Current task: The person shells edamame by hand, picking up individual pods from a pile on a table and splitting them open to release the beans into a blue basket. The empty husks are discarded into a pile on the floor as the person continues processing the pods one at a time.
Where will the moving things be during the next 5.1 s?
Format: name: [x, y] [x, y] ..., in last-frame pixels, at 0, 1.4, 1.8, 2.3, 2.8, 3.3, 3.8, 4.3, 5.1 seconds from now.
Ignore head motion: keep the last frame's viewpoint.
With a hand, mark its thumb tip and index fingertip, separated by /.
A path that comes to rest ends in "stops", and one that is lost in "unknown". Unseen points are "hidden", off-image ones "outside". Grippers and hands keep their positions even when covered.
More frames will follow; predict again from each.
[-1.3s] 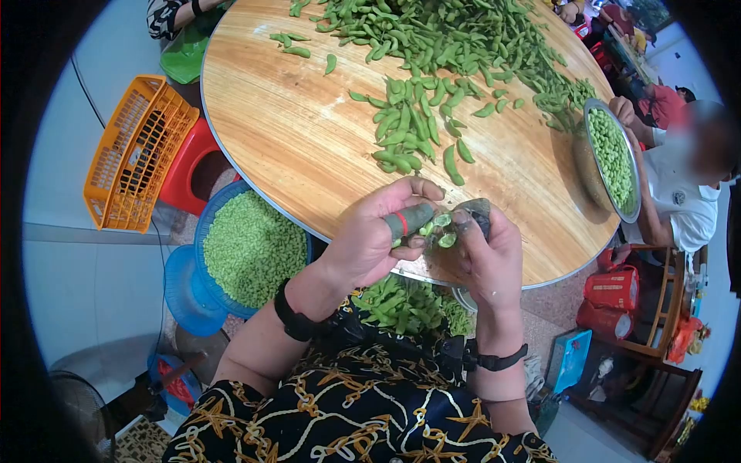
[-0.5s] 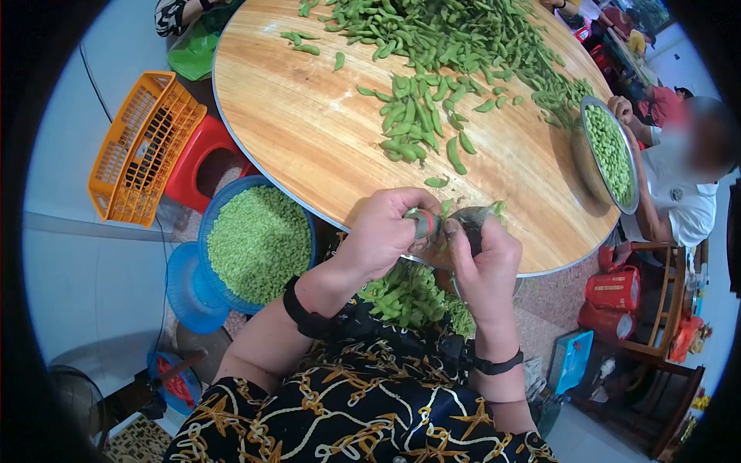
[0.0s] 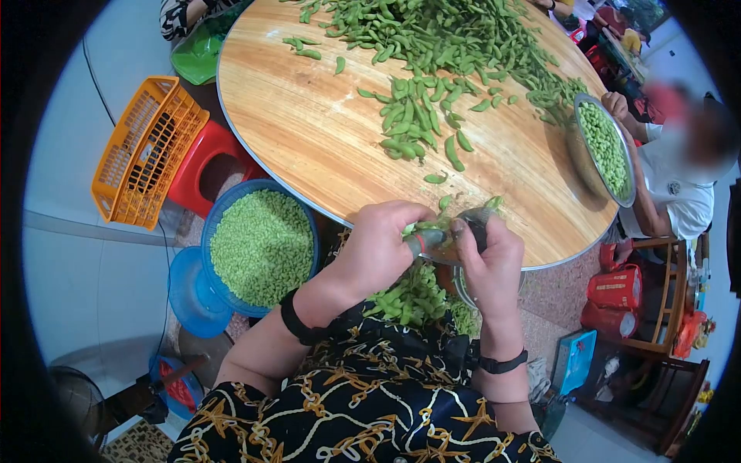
green edamame pod: [453, 154] [445, 166] [432, 179] [449, 190] [453, 196] [436, 201] [428, 225] [438, 182] [457, 203]
small dark shelling knife: [477, 234] [477, 181] [461, 232] [473, 234] [472, 237] [463, 251] [476, 222] [479, 208] [475, 239]
left hand: [428, 237]/[429, 220] [411, 204]/[408, 168] [428, 181]/[431, 178] [446, 197]/[450, 195] [450, 203]/[456, 204] [428, 201]/[441, 203] [436, 205]/[446, 216] [453, 186]/[453, 187] [458, 198]/[456, 203]
right hand: [457, 225]/[463, 229] [455, 182]/[462, 180] [458, 205]/[447, 231] [471, 211]/[462, 227] [468, 213]/[461, 230] [458, 220]/[444, 224] [454, 226]/[450, 198] [457, 205]/[458, 195] [472, 215]/[462, 227]

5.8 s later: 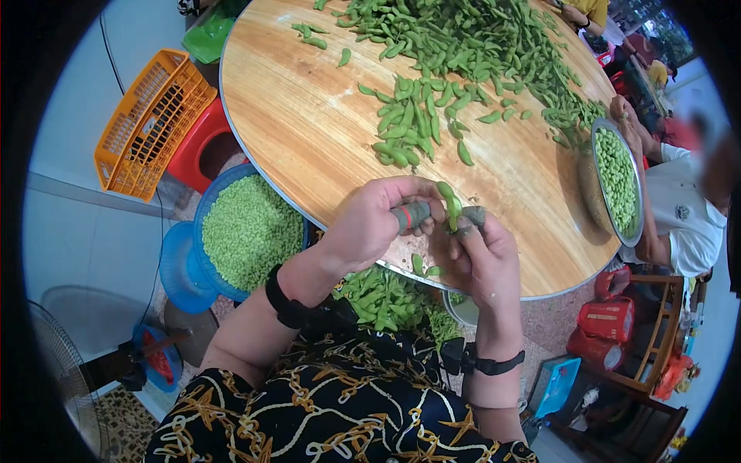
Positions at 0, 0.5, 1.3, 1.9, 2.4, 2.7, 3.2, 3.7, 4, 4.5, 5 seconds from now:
green edamame pod: [450, 205] [435, 256] [448, 207] [438, 221] [430, 233] [439, 213] [426, 246] [427, 285] [421, 264] [441, 270] hidden
green edamame pod: [464, 153] [464, 153] [464, 153] [464, 153] [464, 153] [464, 153] [464, 153] [464, 153] [464, 153] [461, 156] [430, 218]
small dark shelling knife: hidden hidden [473, 243] [460, 243] [458, 243] [464, 244] [454, 257] [457, 257] [459, 256] [456, 258] [453, 259]
left hand: [435, 211]/[446, 198] [427, 220]/[437, 227] [442, 225]/[444, 214] [437, 225]/[441, 212] [429, 226]/[436, 212] [424, 222]/[437, 196] [435, 225]/[435, 216] [419, 260]/[426, 248] [432, 239]/[438, 225] [434, 242]/[452, 234] [413, 202]/[420, 196]
right hand: [458, 223]/[450, 231] [440, 251]/[432, 259] [455, 233]/[457, 234] [443, 233]/[447, 233] [438, 235]/[442, 238] [447, 233]/[448, 229] [437, 253]/[444, 251] [439, 268]/[430, 284] [444, 249]/[441, 260] [473, 169]/[482, 165] [448, 230]/[435, 251]

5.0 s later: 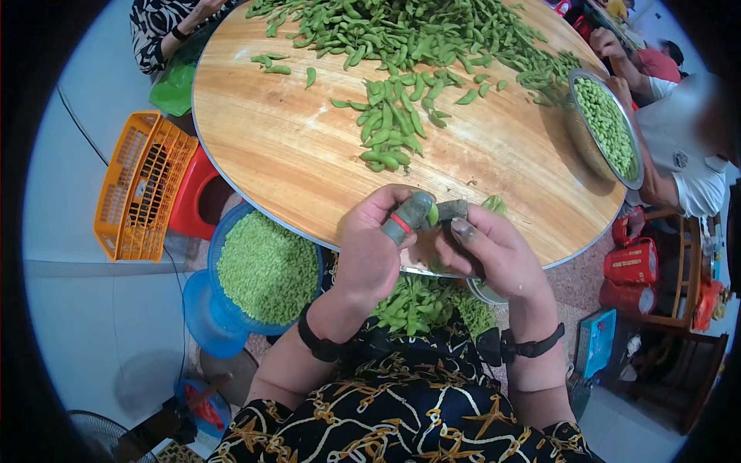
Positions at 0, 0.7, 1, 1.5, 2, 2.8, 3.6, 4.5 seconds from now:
green edamame pod: [432, 214] [419, 222] [390, 216] hidden hidden hidden hidden hidden
green edamame pod: hidden hidden hidden [446, 150] [411, 228] [431, 218] [443, 238] hidden
small dark shelling knife: [463, 249] hidden hidden hidden [453, 274] [474, 245] [481, 224] [467, 238]
left hand: [411, 203]/[416, 195] [429, 232]/[434, 226] [375, 223]/[385, 205] [416, 264]/[424, 236] [407, 224]/[413, 222] [443, 243]/[435, 225] [441, 251]/[436, 238] [433, 261]/[429, 256]
right hand: [451, 222]/[444, 245] [443, 233]/[430, 243] [407, 221]/[407, 238] [457, 170]/[455, 167] [447, 245]/[428, 263] [454, 237]/[450, 252] [459, 231]/[458, 223] [441, 241]/[438, 228]

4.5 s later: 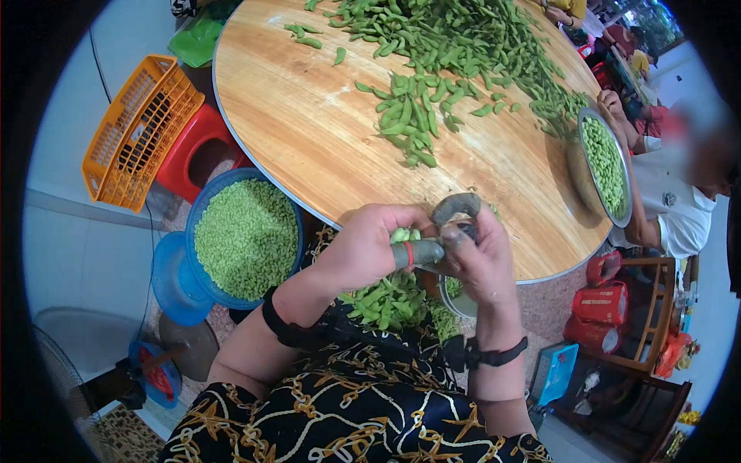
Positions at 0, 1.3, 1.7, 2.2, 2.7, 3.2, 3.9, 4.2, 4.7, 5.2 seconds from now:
green edamame pod: hidden [444, 219] [449, 236] [407, 194] [380, 205] hidden hidden hidden hidden hidden
green edamame pod: hidden hidden hidden hidden [418, 180] [441, 226] [415, 218] [424, 248] [431, 202] [447, 196]
small dark shelling knife: [468, 234] [465, 263] [464, 267] hidden hidden hidden hidden [443, 273] hidden hidden
left hand: [430, 251]/[427, 246] [441, 216]/[434, 209] [444, 227]/[445, 220] [409, 206]/[405, 199] [375, 197]/[385, 197] [447, 230]/[458, 211] [438, 222]/[432, 218] [425, 237]/[423, 235] [436, 209]/[439, 200] [444, 202]/[449, 184]
right hand: [444, 232]/[442, 219] [462, 233]/[448, 249] [460, 236]/[448, 246] [432, 206]/[421, 209] [438, 199]/[434, 179] [461, 231]/[449, 233] [448, 232]/[437, 252] [445, 246]/[424, 251] [452, 223]/[442, 231] [463, 211]/[456, 217]

